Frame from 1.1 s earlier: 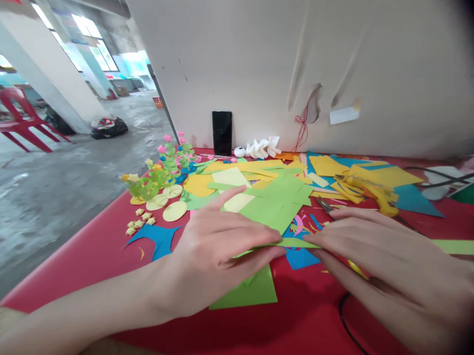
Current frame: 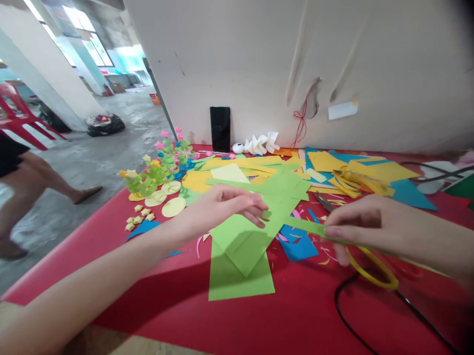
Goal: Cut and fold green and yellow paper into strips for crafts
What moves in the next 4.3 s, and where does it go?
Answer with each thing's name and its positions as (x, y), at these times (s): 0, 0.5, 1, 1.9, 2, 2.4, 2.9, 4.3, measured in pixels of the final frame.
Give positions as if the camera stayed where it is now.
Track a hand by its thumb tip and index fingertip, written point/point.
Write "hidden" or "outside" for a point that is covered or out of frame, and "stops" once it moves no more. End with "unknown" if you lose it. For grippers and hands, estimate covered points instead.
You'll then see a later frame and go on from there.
long light-green paper strip: (318, 230) (321, 236) (338, 253) (333, 263) (333, 263) (336, 264) (353, 261) (334, 255)
left hand: (263, 202)/(270, 215) (278, 228)/(278, 238) (282, 251)/(295, 254) (286, 256)/(295, 253) (285, 256)/(294, 256) (282, 256)/(293, 255) (265, 218)/(274, 219) (283, 248)/(287, 241)
right hand: (326, 235)/(338, 261) (322, 241)/(313, 243) (312, 254)/(305, 252) (315, 255)/(301, 260) (315, 255)/(303, 259) (309, 249)/(301, 254) (319, 243)/(314, 240) (300, 235)/(295, 240)

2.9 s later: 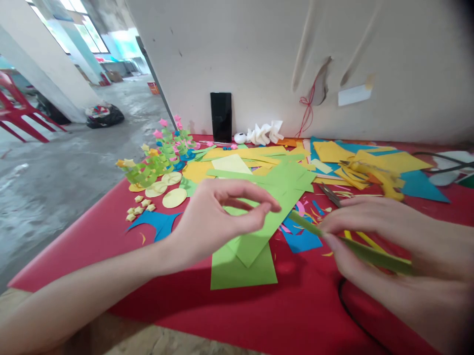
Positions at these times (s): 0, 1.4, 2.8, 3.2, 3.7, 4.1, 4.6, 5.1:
long light-green paper strip: (367, 254) (345, 248) (349, 223) (342, 229) (339, 182) (325, 197) (333, 185) (314, 198)
left hand: (269, 208)/(280, 209) (289, 240)/(292, 233) (265, 209)/(273, 214) (295, 249)/(306, 284) (289, 226)/(298, 243) (290, 233)/(302, 251) (291, 233)/(294, 243) (289, 232)/(294, 241)
right hand: (328, 235)/(323, 232) (307, 227)/(302, 231) (345, 224)/(348, 215) (322, 231)/(315, 230) (290, 233)/(284, 223) (300, 218)/(303, 226) (325, 197)/(323, 199) (301, 218)/(304, 223)

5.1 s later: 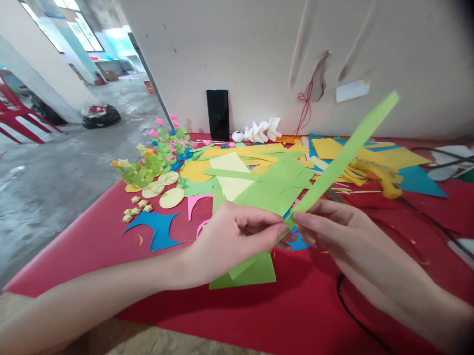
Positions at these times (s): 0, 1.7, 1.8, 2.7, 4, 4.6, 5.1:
long light-green paper strip: (311, 196) (317, 224) (318, 223) (344, 216) (336, 213) (311, 213) (310, 220)
left hand: (286, 231)/(292, 240) (292, 250)/(300, 259) (293, 250)/(301, 259) (289, 255)/(298, 261) (288, 250)/(298, 256) (293, 247)/(311, 265) (284, 246)/(296, 270)

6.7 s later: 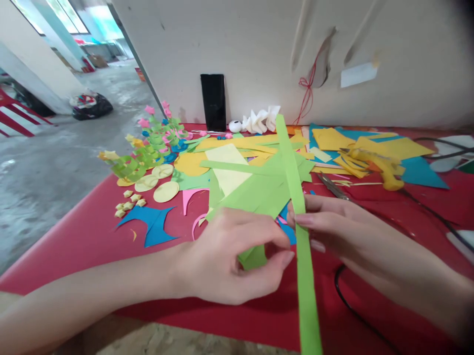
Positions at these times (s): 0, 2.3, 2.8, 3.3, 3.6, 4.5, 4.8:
long light-green paper strip: (302, 237) (328, 191) (331, 182) (279, 195) (290, 195) (313, 185) (321, 177)
left hand: (287, 253)/(289, 264) (264, 224)/(274, 234) (263, 220)/(268, 226) (265, 207)/(266, 214) (265, 221)/(268, 228) (281, 179)/(294, 192) (310, 203)/(306, 226)

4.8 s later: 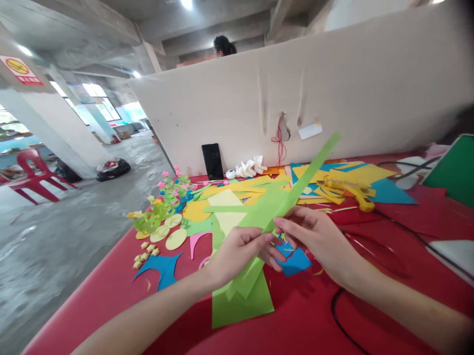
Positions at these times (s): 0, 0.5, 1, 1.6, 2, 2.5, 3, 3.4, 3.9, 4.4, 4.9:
long light-green paper strip: (281, 214) (327, 185) (301, 210) (323, 213) (302, 206) (288, 213) (291, 228) (279, 240) (272, 257) (269, 250) (294, 236)
left hand: (278, 233)/(281, 252) (250, 261)/(258, 252) (283, 250)/(288, 232) (289, 249)/(286, 272) (274, 238)/(268, 257) (266, 226)/(279, 210) (310, 237)/(313, 219) (309, 236)/(315, 228) (298, 233)/(302, 247) (272, 251)/(271, 264) (259, 277)/(254, 283)
right hand: (272, 221)/(276, 225) (341, 164)/(350, 180) (299, 208)/(303, 216) (281, 237)/(293, 248) (348, 168)/(366, 185) (318, 198)/(317, 217) (319, 249)/(304, 221) (336, 244)/(325, 230) (341, 198)/(347, 200) (339, 178)/(339, 177) (371, 162)/(371, 163)

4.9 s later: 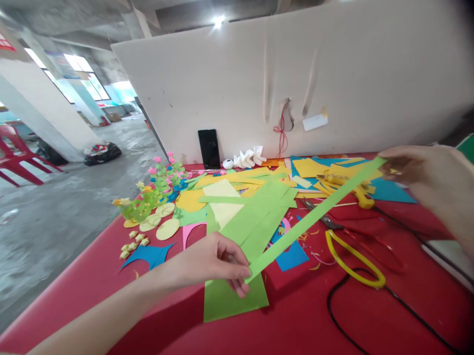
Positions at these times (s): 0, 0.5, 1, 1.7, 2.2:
long light-green paper strip: (296, 232) (268, 236) (231, 293) (168, 269) (256, 210)
left hand: (257, 275)/(251, 280) (227, 216)/(244, 253) (283, 256)/(287, 276) (243, 219)/(264, 207) (263, 221)/(260, 241)
right hand: (384, 155)/(385, 157) (360, 157)/(357, 159) (303, 239)/(287, 235) (286, 246)/(288, 250) (259, 270)/(263, 289)

